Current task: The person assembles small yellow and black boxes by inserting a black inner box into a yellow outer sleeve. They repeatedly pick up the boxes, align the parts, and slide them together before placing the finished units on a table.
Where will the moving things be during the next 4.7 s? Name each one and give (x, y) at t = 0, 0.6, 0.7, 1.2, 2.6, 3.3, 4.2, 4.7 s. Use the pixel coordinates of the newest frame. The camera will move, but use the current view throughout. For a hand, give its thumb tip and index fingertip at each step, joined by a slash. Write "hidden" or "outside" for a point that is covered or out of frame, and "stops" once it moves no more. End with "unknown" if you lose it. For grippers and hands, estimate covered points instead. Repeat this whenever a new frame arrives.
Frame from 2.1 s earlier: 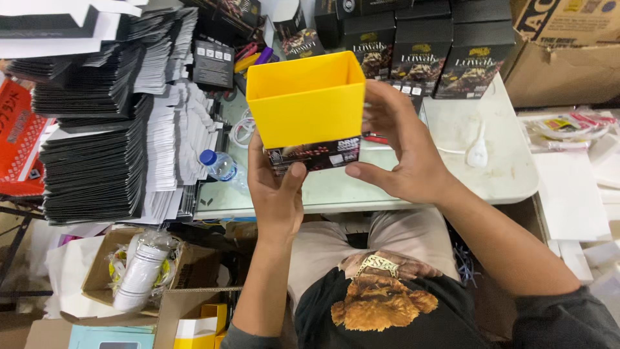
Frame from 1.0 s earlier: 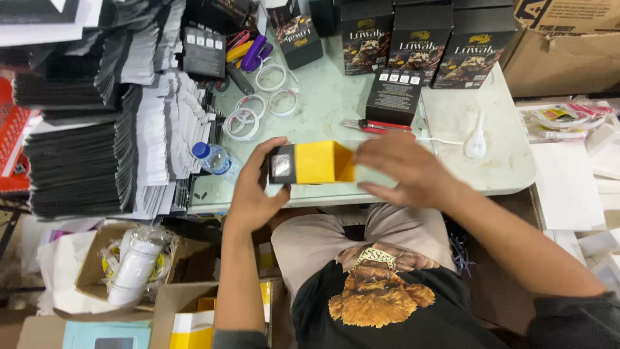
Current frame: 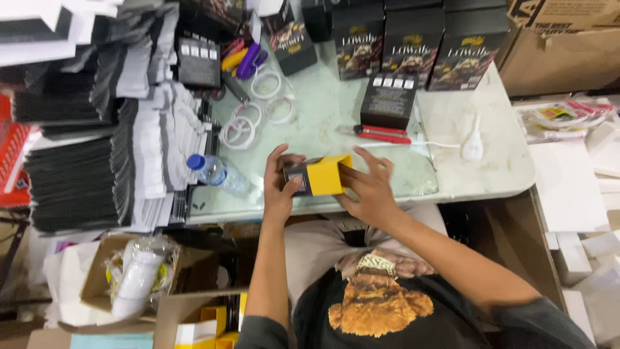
yellow sleeve with black printed base: (318, 176) (329, 189) (329, 189) (331, 162) (358, 181) (354, 180) (358, 177) (352, 180)
left hand: (303, 176)/(287, 145) (321, 187)/(315, 160) (320, 190)/(310, 159) (329, 174)/(302, 133) (337, 174)/(334, 157) (328, 166)/(341, 149) (331, 167)/(346, 149) (325, 173)/(326, 150)
right hand: (336, 186)/(337, 180) (339, 228)/(334, 202) (328, 227)/(328, 201) (353, 179)/(343, 174) (358, 219)/(363, 202) (369, 242)/(357, 211) (369, 225)/(370, 199) (353, 201)/(360, 198)

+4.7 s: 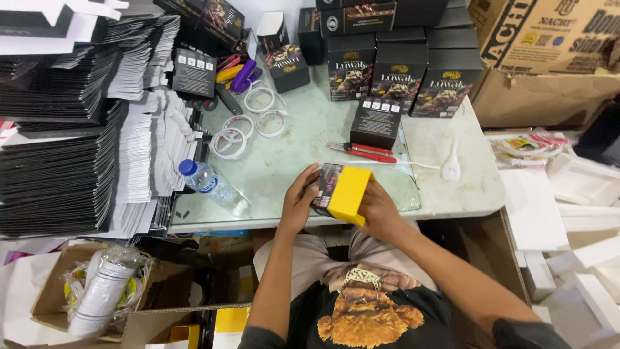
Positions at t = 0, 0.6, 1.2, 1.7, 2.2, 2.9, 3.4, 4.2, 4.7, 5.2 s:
yellow sleeve with black printed base: (342, 193) (283, 207) (291, 210) (287, 212) (286, 210) (291, 223) (292, 251) (299, 260) (306, 264) (327, 281)
black Luwak box lid: (376, 122) (376, 122) (369, 126) (359, 126) (379, 127) (347, 183) (358, 213) (364, 221) (362, 229) (363, 243)
left hand: (316, 184)/(317, 163) (273, 228)/(270, 210) (286, 229)/(273, 210) (282, 230)/(269, 209) (280, 233)/(266, 210) (294, 253)/(242, 209) (300, 276)/(279, 246) (306, 278)/(296, 252) (307, 266)/(304, 242) (323, 269)/(320, 245)
right hand: (343, 213)/(348, 211) (374, 141)/(400, 102) (362, 156)/(378, 123) (356, 162)/(352, 110) (418, 129)/(370, 117) (373, 183)/(365, 142) (379, 226)/(378, 170) (388, 232)/(374, 187) (377, 226)/(359, 196) (369, 231)/(351, 205)

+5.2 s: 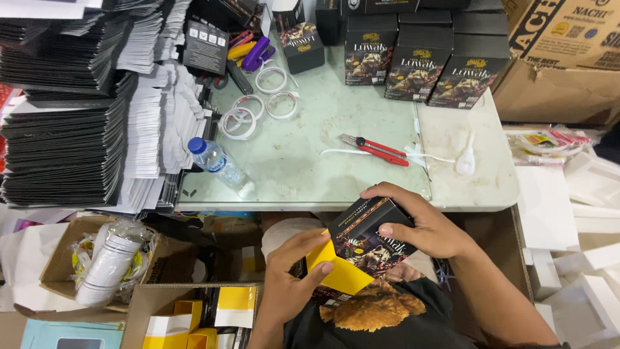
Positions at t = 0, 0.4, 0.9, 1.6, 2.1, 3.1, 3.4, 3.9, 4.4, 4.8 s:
yellow sleeve with black printed base: (334, 271) (342, 274) (334, 260) (340, 269) (347, 268) (355, 263) (355, 261) (356, 266) stops
black Luwak box lid: (373, 236) (374, 236) (387, 231) (388, 239) (390, 240) (387, 239) (386, 241) (384, 241) stops
left hand: (331, 260)/(329, 236) (347, 273)/(337, 250) (329, 267)/(324, 235) (349, 283)/(342, 250) (353, 275)/(345, 243) (353, 259)/(351, 247) (353, 254)/(351, 248) (361, 267)/(351, 256) (360, 266)/(349, 249) (360, 265)/(350, 251)
right hand: (381, 224)/(362, 197) (390, 232)/(369, 203) (409, 233)/(391, 197) (410, 250)/(391, 216) (397, 254)/(388, 221) (391, 235)/(379, 210) (390, 237)/(376, 213) (387, 241)/(375, 215) (387, 242)/(378, 216) (381, 243)/(366, 220)

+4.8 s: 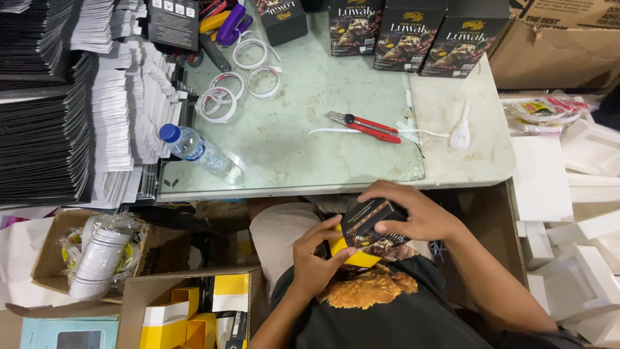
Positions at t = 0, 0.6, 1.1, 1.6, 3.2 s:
yellow sleeve with black printed base: (349, 249) (326, 229) (322, 236) (321, 229) hidden
black Luwak box lid: (375, 227) (380, 203) (370, 214) (362, 215) hidden
left hand: (353, 248)/(343, 233) (318, 228)/(300, 198) (320, 234)/(301, 203) (339, 236)/(301, 191) (285, 165)/(282, 159)
right hand: (374, 225)/(358, 202) (378, 183)/(371, 167) (369, 197)/(364, 177) (360, 198)/(356, 172) unknown

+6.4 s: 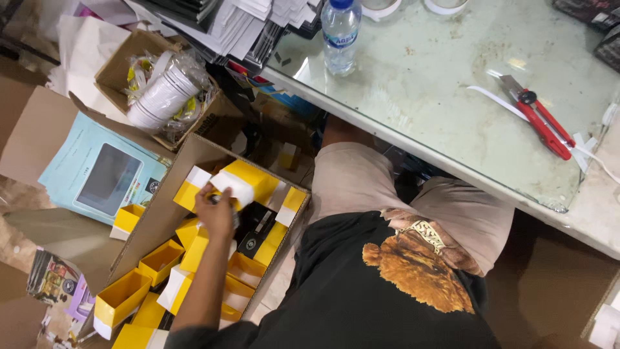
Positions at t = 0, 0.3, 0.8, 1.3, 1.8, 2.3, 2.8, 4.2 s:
yellow and white sleeve: (244, 184) (250, 197) (477, 105) (449, 148) (475, 195) (461, 202) (480, 189) (477, 194)
small black box base with white interior: (215, 199) (206, 207) (421, 53) (415, 25) stops
red utility knife: (537, 116) (537, 116) (536, 112) (558, 136) (561, 242) (570, 247) (541, 209) (538, 245)
left hand: (233, 190)/(215, 190) (233, 204)/(227, 215) (450, 107)/(437, 110) (421, 115)/(423, 128) (439, 187)/(429, 184) (409, 169)/(417, 168) (470, 220)/(467, 206) (457, 219)/(454, 215)

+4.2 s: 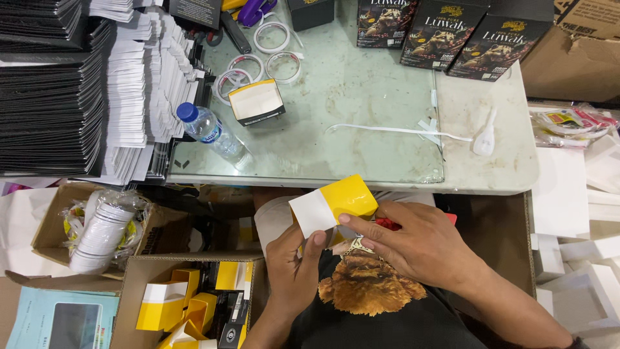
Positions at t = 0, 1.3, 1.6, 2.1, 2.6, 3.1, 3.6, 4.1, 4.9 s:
yellow and white sleeve: (333, 207) (350, 231) (341, 228) (336, 231) (293, 219) (249, 206) (304, 199) (362, 205) (389, 237)
small black box base with white interior: (257, 102) (257, 102) (257, 102) (257, 102) (257, 102) (257, 102) (257, 102) (257, 102) (294, 143)
red utility knife: (392, 223) (394, 218) (403, 239) hidden hidden hidden (417, 101) stops
left hand: (319, 234)/(329, 228) (342, 248)/(338, 258) (327, 247)/(325, 255) (333, 252)/(329, 260) (240, 243)/(255, 214) (245, 226)/(250, 229) (287, 224)/(298, 213) (325, 167)/(323, 181) (298, 130)/(286, 115)
right hand: (364, 240)/(344, 217) (377, 237)/(349, 217) (386, 254)/(358, 212) (373, 252)/(344, 234) (391, 210)/(367, 190) (463, 129)/(463, 108) (333, 188)/(318, 145) (375, 180)/(346, 176) (420, 230)/(385, 221)

